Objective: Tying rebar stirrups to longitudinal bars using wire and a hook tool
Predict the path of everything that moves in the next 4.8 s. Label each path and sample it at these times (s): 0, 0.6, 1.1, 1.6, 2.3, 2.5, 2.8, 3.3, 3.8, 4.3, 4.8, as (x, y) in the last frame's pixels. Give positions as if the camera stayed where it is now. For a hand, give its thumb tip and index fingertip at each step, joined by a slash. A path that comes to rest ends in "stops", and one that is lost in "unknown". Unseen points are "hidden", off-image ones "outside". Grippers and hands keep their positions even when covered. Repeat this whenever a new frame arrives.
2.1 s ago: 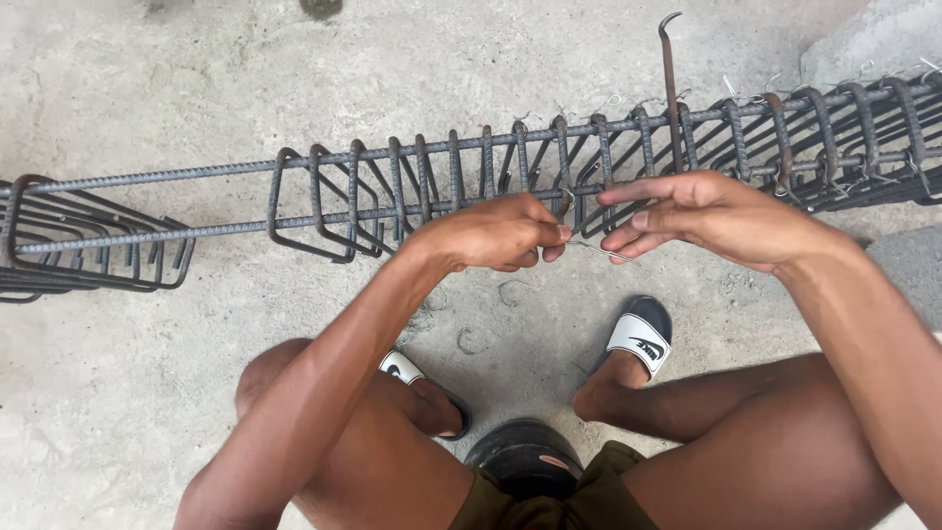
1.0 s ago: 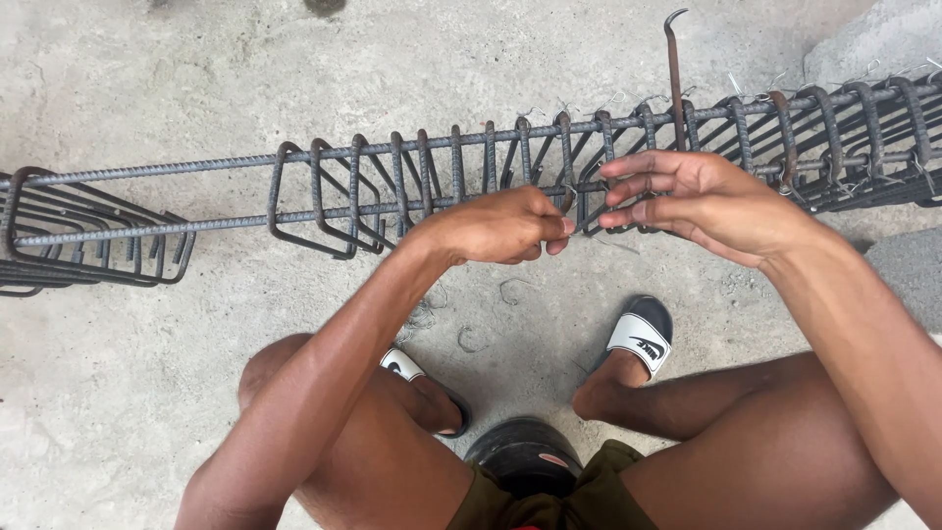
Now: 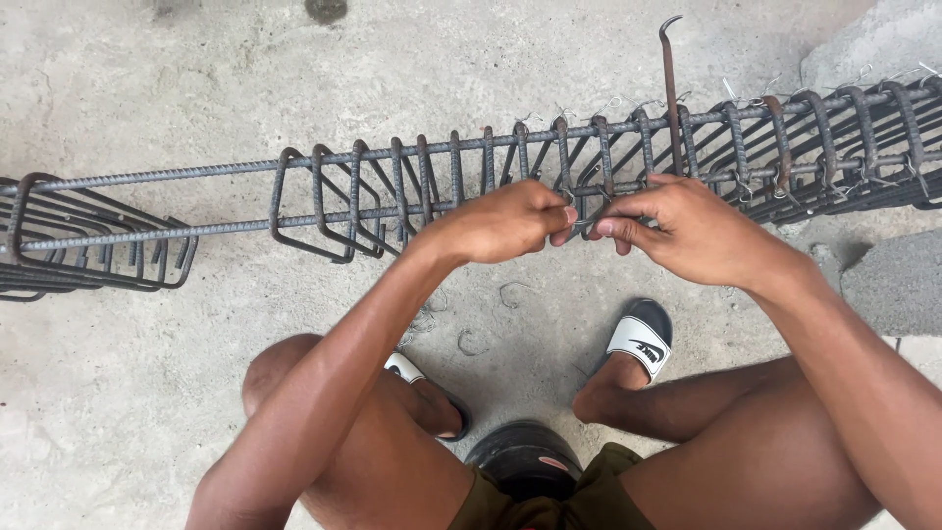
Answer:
thin silver tie wire: (580, 222) (569, 227) (573, 219) (579, 203) (574, 187) (562, 188) (573, 171) (561, 174) (550, 165) (536, 131) (536, 131)
left hand: (575, 210)/(552, 254) (562, 219)/(551, 248) (571, 223)/(550, 242) (567, 194)/(562, 190) (529, 132)/(576, 166) (526, 132)/(568, 166) (533, 115)/(575, 151) (531, 112)/(564, 150) (517, 99)/(546, 148) (526, 82)/(556, 131) (509, 68)/(542, 117)
right hand: (607, 234)/(606, 239) (583, 236)/(585, 233) (587, 231)/(596, 249) (602, 231)/(583, 223) (594, 216)/(583, 224) (587, 225)/(576, 223) (597, 197)/(583, 209) (585, 209)/(564, 225) (578, 205)/(553, 204) (547, 146)/(566, 208) (565, 169)/(561, 169)

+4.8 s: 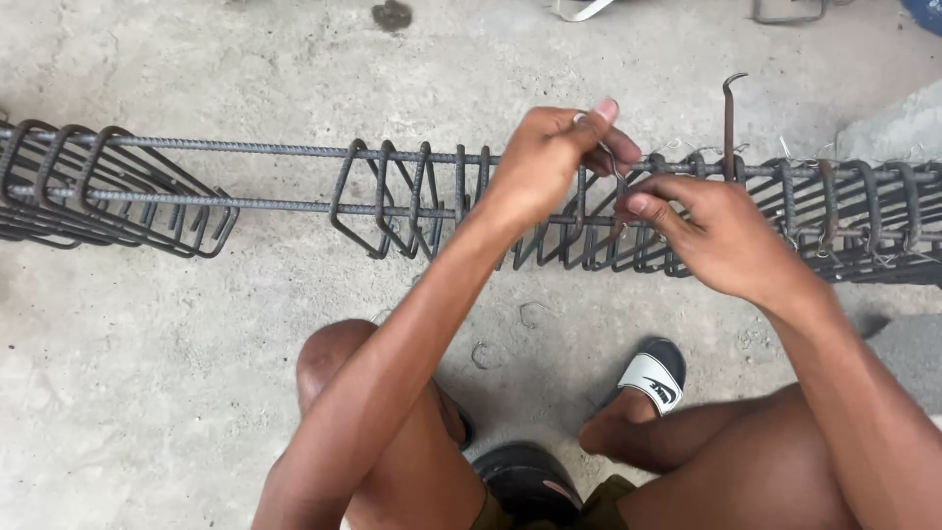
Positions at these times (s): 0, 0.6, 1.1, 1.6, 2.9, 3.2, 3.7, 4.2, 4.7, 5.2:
thin silver tie wire: (617, 171) (631, 186) (638, 209) (618, 278) (592, 256) (595, 254) (597, 271) (594, 256) (599, 256) (593, 240)
left hand: (610, 110)/(628, 159) (594, 102)/(623, 149) (602, 108)/(620, 148) (565, 208)/(562, 213) (575, 210)/(574, 211) (571, 204)/(571, 204) (555, 210)/(556, 208) (563, 227)/(567, 208) (569, 247)/(578, 223) (582, 240)/(577, 212)
right hand: (636, 210)/(629, 209) (690, 188)/(662, 192) (661, 238)/(652, 240) (644, 319)/(634, 323) (598, 263)/(588, 282) (599, 260)/(590, 281) (592, 257)/(586, 282) (597, 260)/(589, 284) (597, 246)/(588, 265) (651, 223)/(643, 246)

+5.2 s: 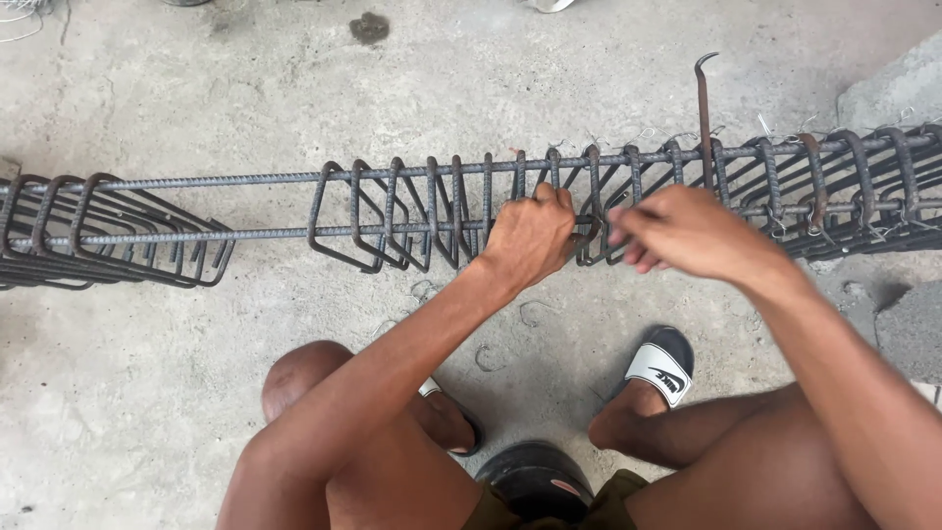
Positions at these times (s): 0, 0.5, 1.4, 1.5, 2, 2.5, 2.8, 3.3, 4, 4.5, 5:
rusty T-handle hook tool: (706, 159) (698, 164) (726, 168) (755, 154) (719, 330) (658, 309) (656, 322) (647, 318) (683, 310) (675, 309) (645, 315)
left hand: (564, 237)/(554, 209) (557, 214)/(543, 225) (565, 226)/(555, 212) (564, 225)/(562, 213) (566, 221)/(569, 215) (574, 224)/(571, 221) (564, 227)/(561, 223) (569, 228)/(552, 216) (579, 227)/(570, 220) (586, 221)/(572, 210) (581, 199)/(570, 198)
right hand: (623, 214)/(621, 238) (712, 227)/(732, 213) (771, 228)/(776, 209) (802, 219)/(818, 199) (832, 399)/(784, 370) (757, 377)/(741, 342) (743, 400)/(734, 368) (709, 399)/(722, 384) (779, 388)/(774, 339) (737, 352)/(775, 369) (678, 367)/(702, 373)

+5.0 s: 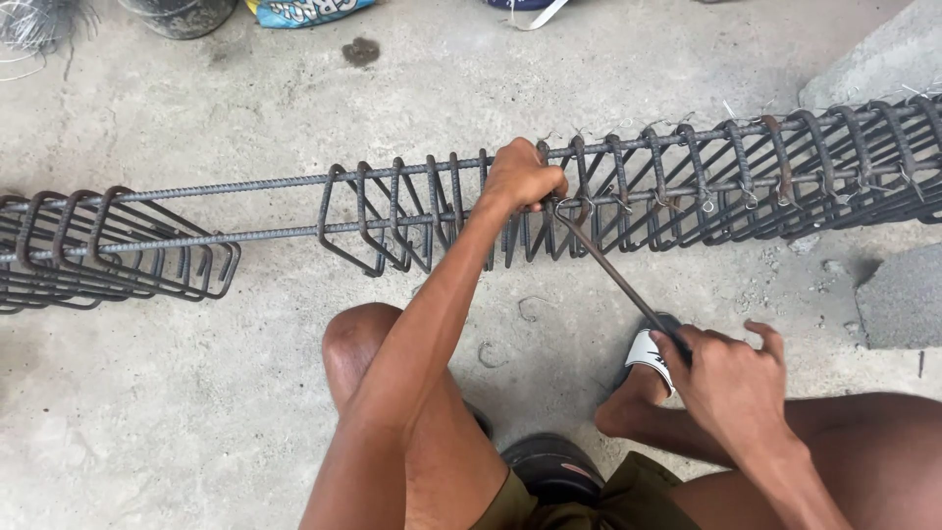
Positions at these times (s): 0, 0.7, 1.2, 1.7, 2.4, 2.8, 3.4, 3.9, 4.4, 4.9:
rusty T-handle hook tool: (627, 289) (592, 315) (602, 294) (694, 157) (645, 177) (642, 186) (672, 256) (655, 275) (669, 276) (664, 274)
left hand: (562, 191)/(551, 191) (551, 193)/(543, 198) (558, 195)/(550, 205) (577, 195)/(555, 141) (568, 225)/(556, 211) (562, 235)/(550, 202) (561, 213)/(554, 207) (563, 209)/(554, 204) (567, 207)/(560, 204) (559, 203)/(556, 204)
right hand: (662, 337)/(684, 343) (603, 368)/(606, 384) (632, 367)/(630, 390) (729, 229)/(734, 244) (683, 224)/(696, 247) (682, 233)/(693, 249) (721, 321)/(727, 338) (713, 335)/(726, 342) (726, 326)/(736, 312) (730, 309)/(740, 296)

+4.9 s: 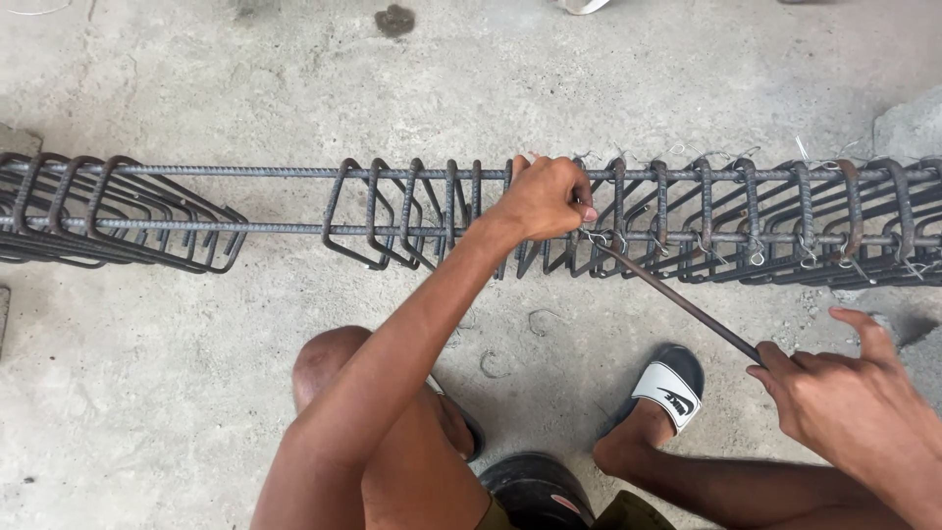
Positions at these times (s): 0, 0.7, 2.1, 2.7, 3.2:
rusty T-handle hook tool: (698, 312) (724, 326) (723, 215) (690, 212) (699, 210)
left hand: (590, 218)/(587, 218) (595, 202)/(587, 198) (432, 333)/(431, 341) (465, 318)/(462, 311) (460, 311)/(453, 311)
right hand: (768, 364)/(781, 351) (756, 386)/(742, 414) (747, 271)/(745, 282) (707, 273)/(728, 269) (716, 269)/(726, 284)

